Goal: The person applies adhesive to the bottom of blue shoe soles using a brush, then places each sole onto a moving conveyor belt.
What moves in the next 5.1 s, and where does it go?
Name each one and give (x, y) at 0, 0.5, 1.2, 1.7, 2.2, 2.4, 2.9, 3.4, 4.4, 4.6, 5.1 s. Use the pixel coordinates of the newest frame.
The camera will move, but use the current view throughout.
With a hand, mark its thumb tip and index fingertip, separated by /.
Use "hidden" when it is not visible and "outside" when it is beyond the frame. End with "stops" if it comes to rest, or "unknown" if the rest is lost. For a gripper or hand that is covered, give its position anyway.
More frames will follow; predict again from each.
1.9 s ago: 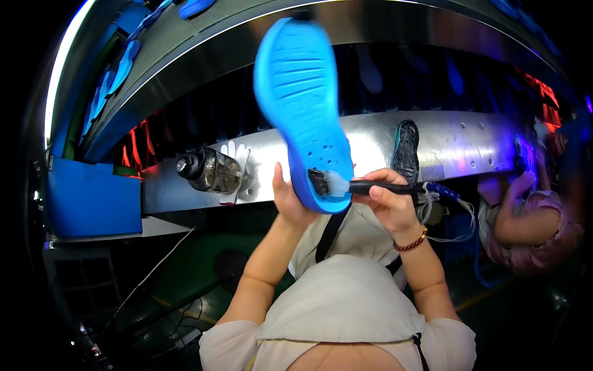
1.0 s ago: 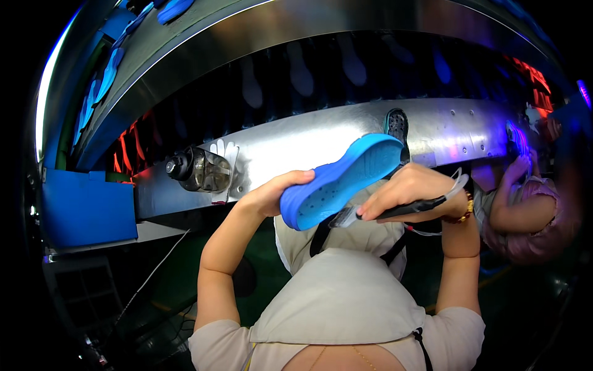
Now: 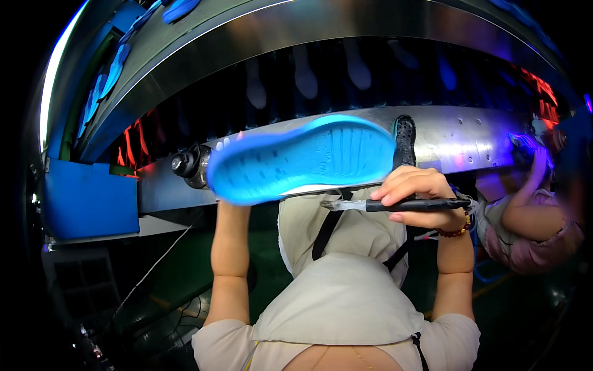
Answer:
black-handled glue brush with hose: (389, 205) (358, 178) (371, 189) (361, 182) (365, 195) (365, 198) (368, 203) (394, 193) (368, 183) (397, 156) (390, 157)
blue shoe sole: (301, 161) (321, 160) (292, 152) (297, 112) (309, 103) (313, 102) (358, 153) (346, 175) (327, 128) (227, 59) (128, 47)
left hand: (247, 143)/(280, 137) (284, 138)/(327, 130) (244, 134)/(293, 116) (256, 141)/(306, 110) (263, 134)/(299, 115) (269, 130)/(301, 115) (316, 136)/(341, 140) (318, 154)/(334, 164) (283, 132)/(315, 128) (167, 93)/(215, 60) (150, 14)/(139, 28)
right hand: (393, 217)/(385, 203) (347, 179)/(341, 167) (364, 196)/(355, 185) (367, 188)/(357, 174) (362, 205)/(350, 191) (358, 205)/(349, 196) (363, 210)/(353, 203) (386, 203)/(374, 197) (364, 187)/(356, 177) (404, 153)/(393, 148) (395, 152)/(386, 151)

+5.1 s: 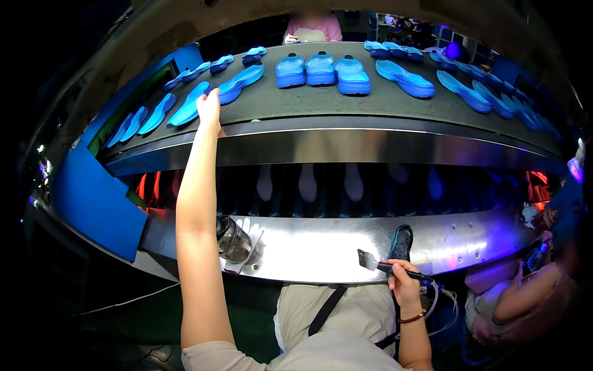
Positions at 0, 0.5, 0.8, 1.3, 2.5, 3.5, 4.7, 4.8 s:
black-handled glue brush with hose: (391, 268) (393, 272) (395, 274) (398, 262) (401, 243) (393, 270) (389, 281) (395, 278)
blue shoe sole: (241, 83) (240, 80) (270, 74) (349, 86) (368, 262) (362, 260) (356, 253) (353, 250)
blue shoe sole: (290, 71) (290, 71) (290, 71) (370, 71) hidden hidden (345, 72) (345, 72)
blue shoe sole: (321, 70) (321, 70) (321, 70) (397, 74) hidden hidden (375, 74) (375, 74)
blue shoe sole: (352, 76) (352, 76) (352, 76) (429, 85) hidden hidden (407, 85) (407, 85)
blue shoe sole: (404, 79) (404, 79) (404, 79) (454, 89) hidden hidden (432, 88) (432, 88)
left hand: (217, 88)/(203, 95) (244, 98)/(227, 90) (281, 90)/(271, 82) (354, 102)/(345, 101) (334, 240)/(382, 247) (324, 239)/(367, 234) (319, 238)/(369, 238) (317, 236)/(367, 235)
right hand: (396, 264)/(388, 263) (396, 269)/(389, 267) (397, 271)/(392, 269) (401, 259)/(396, 257) (402, 243)/(398, 236) (384, 279)/(377, 268) (384, 287)/(379, 279) (395, 284)/(387, 275)

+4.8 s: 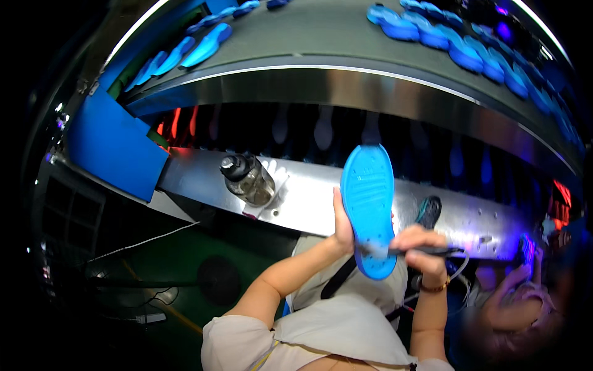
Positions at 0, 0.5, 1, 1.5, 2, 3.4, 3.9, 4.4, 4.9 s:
black-handled glue brush with hose: (408, 250) (403, 260) (404, 243) (410, 250) (413, 274) (424, 252) (406, 236) (401, 222) (386, 213)
blue shoe sole: (369, 210) (354, 192) (354, 177) (404, 203) (393, 240) (374, 206) (373, 218) (376, 214) (365, 212)
left hand: (332, 188)/(386, 196) (310, 174)/(372, 176) (306, 160)/(367, 157) (363, 200)/(387, 201) (373, 225)/(383, 232) (342, 180)/(370, 189) (356, 190)/(391, 201) (356, 188)/(392, 202) (345, 189)/(379, 198)
right hand: (406, 257)/(401, 245) (391, 264)/(388, 254) (403, 248)/(398, 237) (403, 259)/(400, 245) (405, 282)/(396, 275) (419, 262)/(420, 247) (400, 238)/(400, 227) (399, 223)/(397, 213) (384, 215)/(382, 205)

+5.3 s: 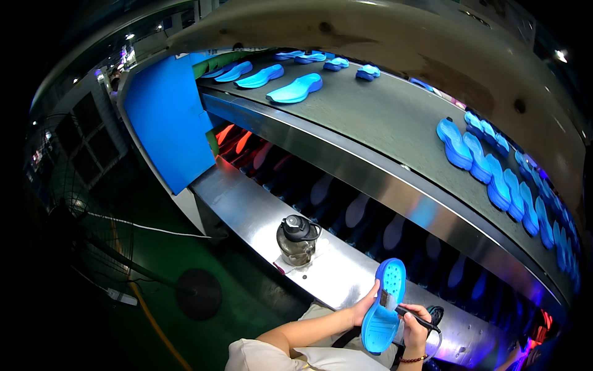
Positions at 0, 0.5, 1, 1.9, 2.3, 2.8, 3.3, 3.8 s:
black-handled glue brush with hose: (408, 313) (424, 308) (414, 356) (420, 352) (423, 339) (427, 342) (425, 348) (434, 351)
blue shoe sole: (384, 306) (387, 297) (374, 282) (382, 270) (414, 274) (418, 264) (423, 312) (400, 325)
left hand: (378, 280)/(400, 296) (381, 264)/(417, 281) (378, 258)/(414, 272) (393, 247)/(426, 262) (405, 276)/(423, 279) (408, 268)/(427, 273) (428, 293)/(430, 303) (421, 309)/(411, 314)
right hand: (406, 314)/(407, 306) (423, 311)/(423, 302) (411, 350)/(414, 343) (411, 356)/(414, 347) (419, 341)/(422, 331) (419, 345)/(423, 336) (418, 351)/(419, 344) (427, 354)/(425, 347)

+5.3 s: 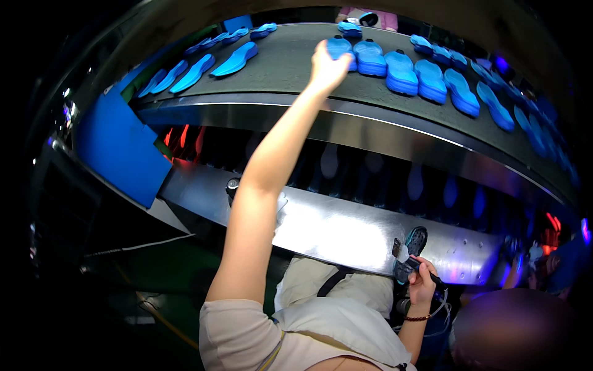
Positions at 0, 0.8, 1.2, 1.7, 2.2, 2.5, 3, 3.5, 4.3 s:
black-handled glue brush with hose: (415, 264) (425, 260) (426, 260) (431, 246) (431, 238) (424, 231) (426, 229) stops
blue shoe sole: (193, 74) (193, 74) (193, 74) (193, 74) (192, 74) (192, 74) (205, 64) (202, 66) (218, 65)
blue shoe sole: (340, 53) (336, 102) (330, 104) (304, 58) (296, 59) stops
left hand: (348, 53)/(323, 38) (324, 119)/(313, 111) (321, 121)/(335, 122) (295, 55)/(304, 63) (174, 81)/(177, 77) (155, 86)/(166, 80) (204, 69)/(198, 70) (201, 70)/(183, 78) (196, 104)/(179, 92)
right hand: (424, 264)/(418, 258) (433, 257)/(427, 252) (435, 259)/(428, 254) (442, 243)/(432, 239) (446, 233)/(435, 230) (439, 225)/(428, 224) (441, 222)/(430, 222) (447, 225)/(436, 223) (444, 226)/(435, 225)

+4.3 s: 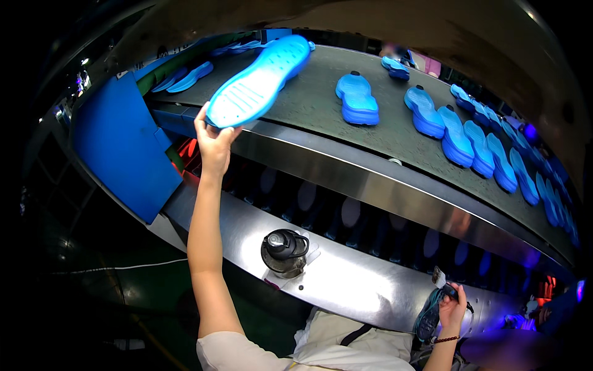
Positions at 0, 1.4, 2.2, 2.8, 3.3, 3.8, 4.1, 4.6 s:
black-handled glue brush with hose: (449, 289) (456, 294) (459, 295) (464, 303) (462, 317) (462, 296) (437, 336) (459, 335)
blue shoe sole: (259, 82) (260, 74) (218, 76) stops
blue shoe sole: (357, 98) (357, 98) (357, 98) (347, 141) (384, 299) (428, 318) (413, 302) (425, 316)
left hand: (231, 127)/(210, 104) (281, 94)/(242, 85) (318, 77)/(290, 51) (320, 151)/(306, 148) (380, 303)/(390, 287) (410, 298)/(442, 307) (398, 286)/(423, 288) (405, 291)/(437, 294)
right hand: (463, 287)/(455, 285) (468, 291)/(461, 289) (473, 291)/(465, 289) (476, 301)/(469, 297) (463, 321)/(464, 310) (461, 294)/(460, 287) (428, 333)/(431, 326) (452, 340)/(450, 333)

